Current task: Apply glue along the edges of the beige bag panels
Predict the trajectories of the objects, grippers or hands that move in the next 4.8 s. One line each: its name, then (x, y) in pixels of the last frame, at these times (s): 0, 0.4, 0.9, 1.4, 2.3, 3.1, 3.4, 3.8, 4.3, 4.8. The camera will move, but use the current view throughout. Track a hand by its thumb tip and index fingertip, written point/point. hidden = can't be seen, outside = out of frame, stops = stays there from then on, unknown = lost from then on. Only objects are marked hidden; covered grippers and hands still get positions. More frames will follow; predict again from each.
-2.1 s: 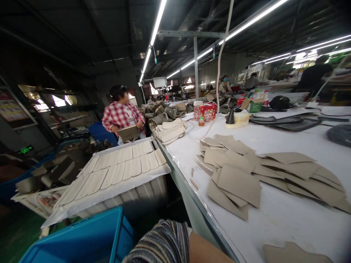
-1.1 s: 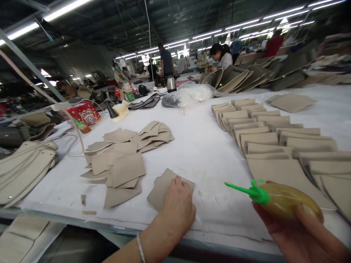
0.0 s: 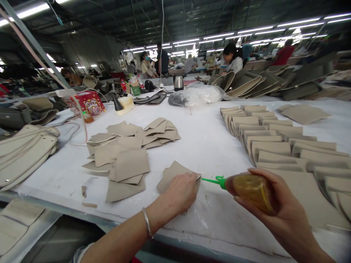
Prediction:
amber glue bottle with green nozzle: (250, 191) (238, 190) (241, 191) (242, 189) (240, 199) (240, 208) (242, 209) (244, 208) (241, 206) (240, 205)
left hand: (191, 184)/(196, 183) (192, 185)/(196, 184) (193, 185)/(202, 182) (193, 185)/(202, 180) (191, 185)/(200, 178) stops
right hand: (240, 194)/(249, 173) (228, 192)/(234, 172) (231, 191)/(239, 174) (233, 190)/(241, 174) (233, 199)/(238, 181) (233, 214)/(238, 193) (234, 214)/(240, 193) (235, 213)/(242, 192) (233, 212)/(240, 191) (233, 208)/(239, 187)

